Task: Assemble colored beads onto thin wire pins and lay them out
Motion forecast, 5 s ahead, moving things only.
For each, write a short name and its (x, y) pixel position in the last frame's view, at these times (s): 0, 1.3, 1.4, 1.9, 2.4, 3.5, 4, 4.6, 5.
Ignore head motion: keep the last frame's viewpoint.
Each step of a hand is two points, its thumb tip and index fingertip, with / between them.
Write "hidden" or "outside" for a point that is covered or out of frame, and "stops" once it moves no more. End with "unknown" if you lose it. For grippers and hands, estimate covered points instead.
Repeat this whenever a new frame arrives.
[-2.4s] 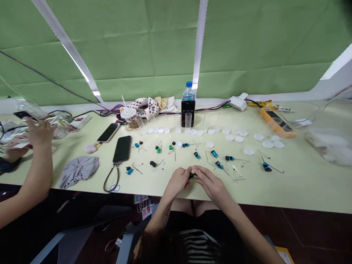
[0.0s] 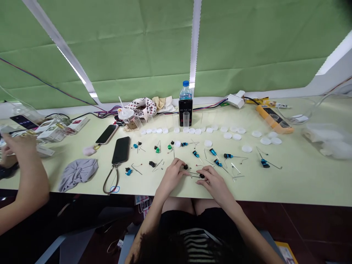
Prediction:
black round bead: (186, 167) (170, 171) (169, 170) (172, 174) (171, 175) hidden hidden hidden hidden
black round bead: (202, 176) (181, 174) (181, 173) hidden hidden hidden (186, 172) hidden hidden
blue metallic bead: (195, 153) (195, 153) (195, 153) (195, 153) (195, 153) (198, 156) (186, 155) (190, 162) (191, 164)
black round cap: (198, 155) (198, 155) (198, 155) (198, 155) (198, 155) hidden (189, 158) (192, 166) (192, 167)
left hand: (186, 171)/(187, 169) (174, 173)/(175, 170) (172, 173)/(175, 170) (172, 176)/(178, 174) (172, 180)/(175, 170) (189, 165)/(198, 156) (187, 155)/(191, 152) (189, 156)/(196, 157) (192, 160)/(198, 155)
right hand: (200, 179)/(196, 174) (181, 174)/(179, 171) (183, 174)/(180, 169) (184, 177)/(182, 178) (183, 174)/(182, 176) (204, 155)/(204, 159) (220, 158)/(217, 157) (212, 165)/(208, 167) (208, 166)/(201, 164)

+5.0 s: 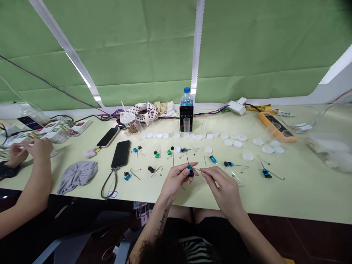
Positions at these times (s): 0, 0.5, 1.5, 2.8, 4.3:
blue metallic bead: (190, 171) (190, 172) (185, 180) (186, 186) (194, 182)
thin metal pin: (199, 171) (197, 173) (196, 181) (196, 187) hidden
bent metal pin: (188, 159) (186, 161) (187, 172) hidden (195, 171)
left hand: (191, 169)/(196, 163) (190, 171)/(196, 170) (191, 180)/(193, 186) (190, 185)/(193, 190) (198, 188)/(194, 184)
right hand: (207, 176)/(200, 173) (206, 179)/(199, 176) (200, 184)/(197, 188) (205, 182)/(199, 192) (201, 183)/(199, 184)

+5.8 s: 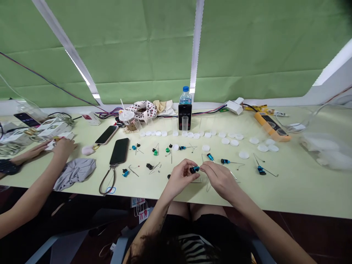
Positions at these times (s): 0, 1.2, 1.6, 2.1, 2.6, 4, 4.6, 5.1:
blue metallic bead: (195, 169) (197, 170) (197, 170) (188, 169) (193, 165) hidden hidden hidden
thin metal pin: (196, 183) (196, 183) (196, 183) (198, 176) (199, 169) (199, 172) stops
left hand: (199, 174)/(197, 167) (197, 165)/(195, 172) (196, 162)/(201, 169) (186, 159)/(191, 172) (191, 160)/(195, 170) (193, 168)/(193, 175) (192, 167)/(192, 175) (197, 172)/(197, 179)
right hand: (206, 170)/(201, 169) (202, 168)/(200, 172) (207, 168)/(204, 171) (204, 178)/(198, 182) (205, 172)/(202, 174) (208, 174)/(205, 170) (205, 179)/(200, 178) (208, 177)/(202, 178)

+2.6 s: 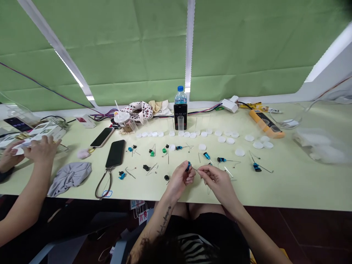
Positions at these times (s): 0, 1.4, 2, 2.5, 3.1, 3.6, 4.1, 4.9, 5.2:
blue metallic bead: (189, 166) hidden hidden hidden hidden hidden (190, 172) (195, 173) (196, 173)
thin metal pin: (195, 169) (195, 172) (195, 174) (196, 174) (196, 177) (198, 177) (199, 175) (209, 175) (213, 178)
left hand: (186, 160)/(191, 171) (189, 168)/(189, 176) (188, 168)/(188, 176) (192, 172)/(193, 179) (193, 172)/(193, 180) (193, 176)/(195, 181) (194, 172)/(195, 175) (195, 174)/(199, 175) (198, 175)/(198, 177)
right hand: (201, 172)/(198, 174) (204, 174)/(201, 170) (201, 179)/(197, 179) (204, 178)/(198, 178) (204, 182)/(199, 179) (202, 176)/(203, 188) (204, 180)/(200, 180) (215, 181)/(213, 182) (216, 184)/(213, 181)

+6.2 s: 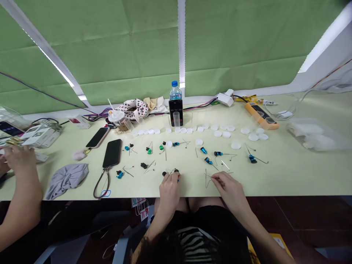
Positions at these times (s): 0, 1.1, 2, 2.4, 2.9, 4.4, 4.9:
blue metallic bead: hidden (191, 178) (188, 177) (186, 178) (189, 175) (183, 171) (184, 171)
left hand: (179, 178)/(181, 176) (198, 181)/(194, 173) (191, 178)/(196, 177) (185, 181)/(187, 177) (187, 177)/(189, 175) (184, 173)/(187, 171) (183, 172)/(185, 171)
right hand: (215, 179)/(213, 181) (204, 170)/(204, 173) (194, 174)/(190, 182) (191, 181)/(187, 174) (197, 171)/(192, 178) (193, 177)/(191, 170) (196, 170)/(190, 173)

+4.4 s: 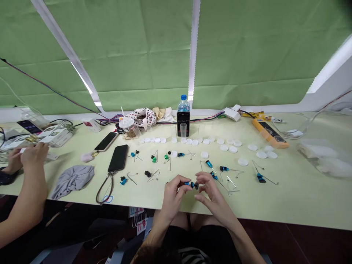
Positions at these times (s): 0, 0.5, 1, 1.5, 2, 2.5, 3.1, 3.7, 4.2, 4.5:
blue metallic bead: (188, 183) (189, 184) (186, 186) (188, 184) (191, 185) (189, 187) (192, 186) (195, 185) stops
black round cap: (196, 186) (197, 186) (195, 188) (196, 187) (200, 188) (203, 187) (206, 187) (202, 180) stops
blue and black bead: (181, 155) (181, 155) (181, 155) (181, 155) (181, 155) (181, 155) (181, 155) (181, 155) (181, 147) (181, 143)
left hand: (189, 185)/(192, 184) (188, 185)/(190, 184) (187, 187)/(189, 186) (188, 187)/(189, 185) (193, 185)/(193, 186) (190, 182)/(188, 188) (193, 188)/(198, 187) (179, 168)/(183, 162) (185, 152)/(187, 155) (183, 140)/(184, 140)
right hand: (198, 190)/(196, 183) (202, 184)/(195, 186) (196, 193)/(195, 183) (203, 184)/(197, 181) (204, 187)/(198, 183) (218, 197)/(210, 188) (207, 188)/(203, 188) (205, 174)/(201, 173) (200, 149)/(196, 151) (202, 151)/(201, 149)

